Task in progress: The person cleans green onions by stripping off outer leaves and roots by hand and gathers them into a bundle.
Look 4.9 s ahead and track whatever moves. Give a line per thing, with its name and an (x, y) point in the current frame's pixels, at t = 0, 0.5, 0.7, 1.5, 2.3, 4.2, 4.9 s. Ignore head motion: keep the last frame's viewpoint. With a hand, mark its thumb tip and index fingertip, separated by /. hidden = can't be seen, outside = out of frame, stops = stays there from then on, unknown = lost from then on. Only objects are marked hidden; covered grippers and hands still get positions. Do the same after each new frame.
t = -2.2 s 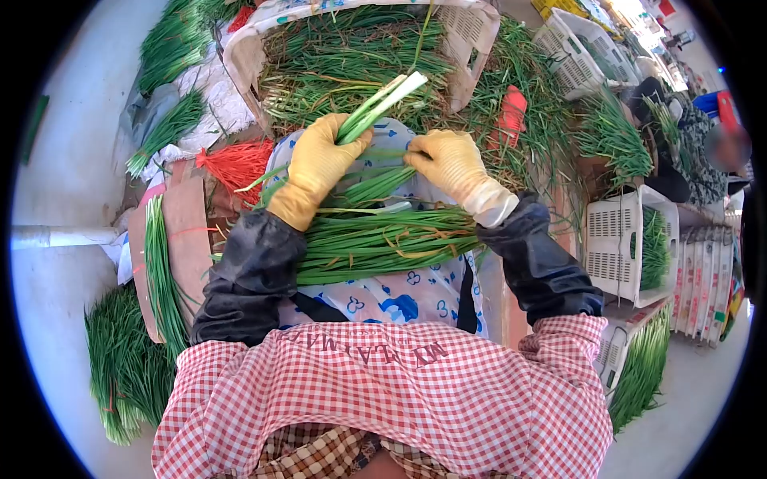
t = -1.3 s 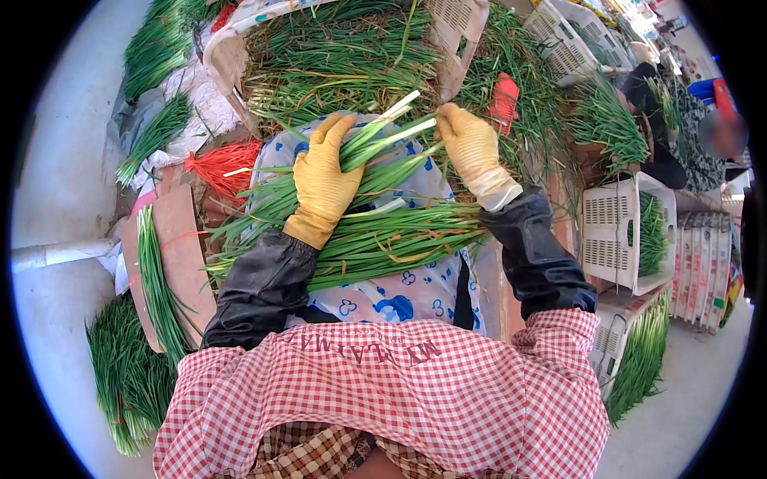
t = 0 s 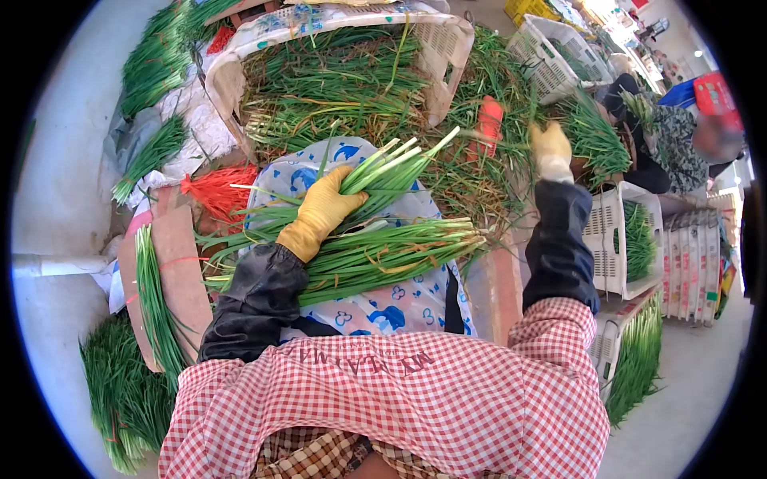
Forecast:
bunch of peeled green onions: (360, 180) (315, 142) (289, 108) (368, 92) (448, 101) hidden (304, 220)
pile of unpeeled green onions: (378, 255) (378, 255) (378, 255) (378, 255) (378, 255) (378, 255) (375, 230)
few thin green onions: hidden (447, 109) (549, 113) hidden hidden hidden hidden
left hand: (365, 195)/(357, 176) (332, 148)/(339, 146) (304, 92)/(328, 104) (380, 90)/(394, 106) (330, 193)/(346, 178) unknown
right hand: (526, 119)/(537, 122) (527, 83)/(510, 84) (566, 81)/(570, 79) (519, 74)/(506, 75) (554, 49)/(544, 52) unknown

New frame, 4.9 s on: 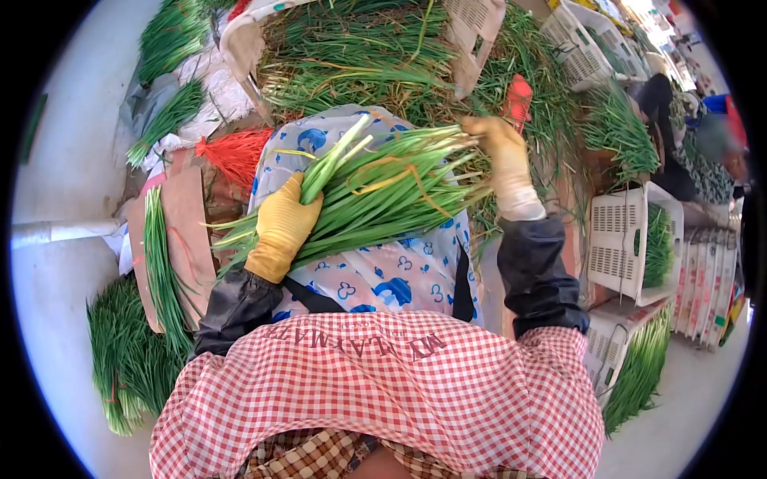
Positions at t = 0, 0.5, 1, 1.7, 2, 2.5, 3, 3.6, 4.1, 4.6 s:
bunch of peeled green onions: (314, 182) (326, 187) (256, 170) (278, 98) (268, 99) (245, 73) (357, 153) (344, 143) stops
pile of unpeeled green onions: (383, 194) (369, 206) stops
left hand: (318, 192)/(306, 174) (324, 201)/(313, 185) (272, 178)/(270, 159) (303, 111)/(327, 91) (283, 110)/(311, 109) (272, 80)/(288, 73) (369, 173)/(362, 157) (357, 154)/(347, 143) stops
right hand: (485, 124)/(473, 128) (484, 126)/(479, 116) (457, 122)/(456, 114) (387, 68)/(372, 62) (449, 112)/(446, 102) (449, 155)/(446, 146) (448, 145)/(462, 151) (423, 147)/(434, 149) (352, 251)/(361, 252) (438, 132)/(441, 126)

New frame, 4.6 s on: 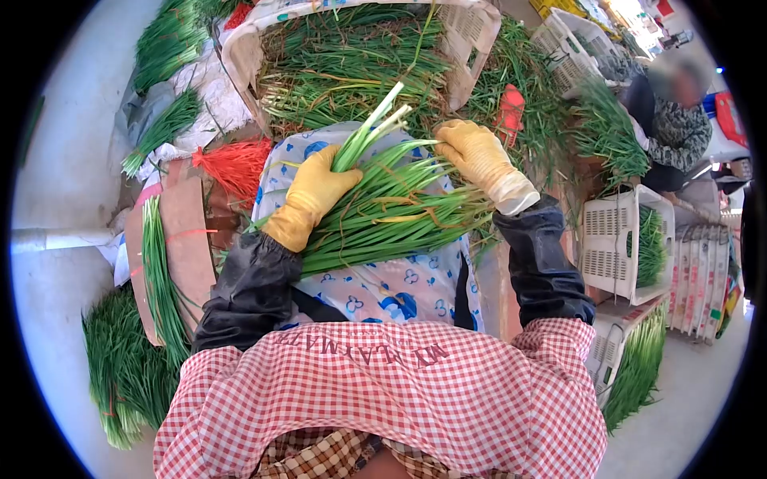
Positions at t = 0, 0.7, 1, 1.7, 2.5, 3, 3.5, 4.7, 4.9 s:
bunch of peeled green onions: (345, 158) (296, 103) (322, 90) (345, 86) (377, 105) (308, 111) (342, 159) (340, 78) (369, 76)
single green onion: (401, 151) (536, 61) (407, 71) hidden hidden hidden hidden hidden hidden
single green onion: hidden hidden hidden (421, 117) (427, 94) hidden hidden hidden hidden
left hand: (360, 174)/(355, 160) (315, 114)/(306, 86) (348, 101)/(337, 78) (373, 114)/(376, 106) (400, 125)/(393, 109) (327, 136)/(321, 129) (354, 187)/(348, 179) (372, 107)/(374, 100) (391, 96)/(393, 90)
right hand: (441, 146)/(442, 140) (557, 71)/(562, 73) (438, 96)/(430, 101) (458, 103)/(462, 96) (440, 94)/(445, 80) (431, 151)/(431, 161) (548, 126)/(550, 126) (435, 75)/(434, 73) (419, 56)/(417, 61)

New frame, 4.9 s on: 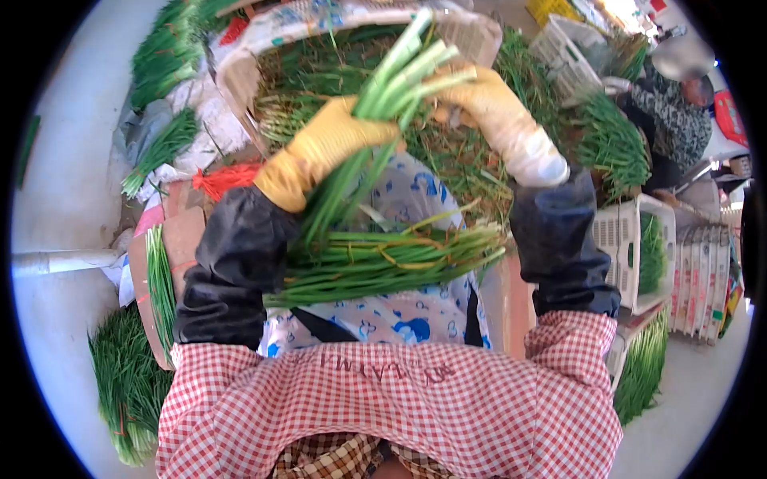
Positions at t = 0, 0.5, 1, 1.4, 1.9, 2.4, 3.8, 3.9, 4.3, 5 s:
bunch of peeled green onions: (376, 110) (398, 106) (377, 140) (350, 135) (330, 150) (374, 135) (397, 112) (334, 78) (141, 87) (365, 129)
left hand: (400, 133)/(401, 123) (423, 120)/(433, 122) (405, 151)/(410, 152) (374, 151)/(377, 150) (350, 167)/(346, 167) (405, 163)/(403, 154) (424, 135)/(423, 115) (397, 54)/(393, 41) unknown
right hand: (428, 90)/(424, 93) (449, 106)/(448, 120) (487, 201)/(483, 191) (491, 237)/(477, 215) (462, 195)/(461, 195) (473, 142)/(468, 147) (362, 203)/(368, 199) (349, 227)/(357, 220) (434, 203)/(429, 182) (449, 121)/(434, 113)

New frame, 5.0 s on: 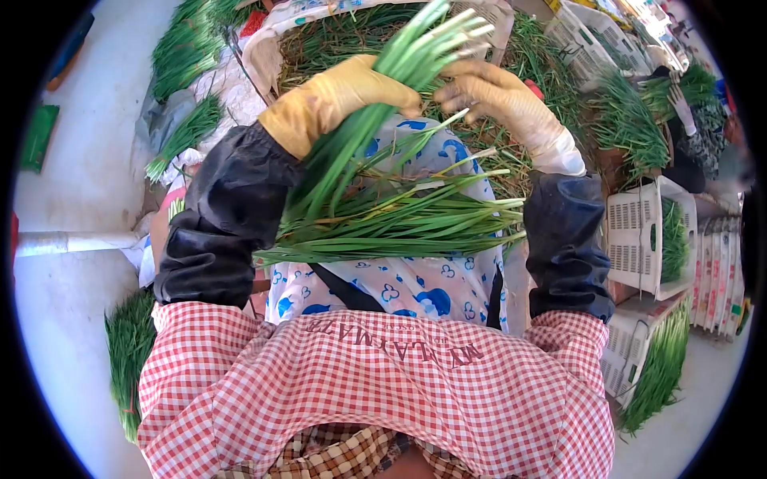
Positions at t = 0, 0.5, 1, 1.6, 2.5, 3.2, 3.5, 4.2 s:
bunch of peeled green onions: (383, 86) (400, 96) (295, 60) (454, 128) (408, 120) (424, 131) (418, 130) (404, 117)
left hand: (424, 99)/(430, 91) (426, 110)/(428, 99) (336, 38)/(328, 43) (483, 148)/(479, 135) (445, 122)/(467, 113) (461, 135)/(478, 124) (450, 125)/(466, 114) (430, 104)/(453, 110)
right hand: (464, 82)/(450, 77) (469, 84)/(473, 70) (531, 142)/(520, 159) (541, 116)/(525, 118) (516, 193)/(517, 193) (501, 211)/(500, 200) (475, 154)/(479, 147) (387, 201)/(390, 199)

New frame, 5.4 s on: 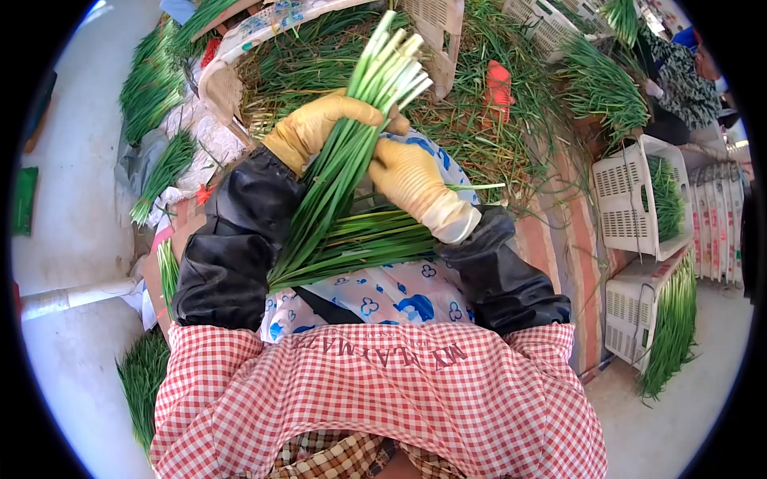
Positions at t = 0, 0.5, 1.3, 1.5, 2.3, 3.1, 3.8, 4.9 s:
bunch of peeled green onions: (357, 126) (363, 135) (385, 170) (388, 179) (401, 188) (382, 172) (393, 176) (386, 174)
pile of unpeeled green onions: (378, 237) (378, 237) (378, 237) (378, 237) (378, 237) (421, 238) stops
left hand: (379, 117)/(401, 109) (390, 122)/(415, 108) (409, 183)/(427, 163) (409, 193)/(427, 179) (423, 202)/(440, 194) (406, 181)/(426, 169) (419, 186)/(436, 164) (407, 172)/(430, 167)
right hand: (371, 159)/(373, 157) (495, 180)/(494, 171) (484, 197)/(484, 200) (550, 172)/(543, 172) (503, 184)/(499, 190) (495, 216)/(476, 201) (470, 187)/(474, 179) (507, 134)/(499, 138)

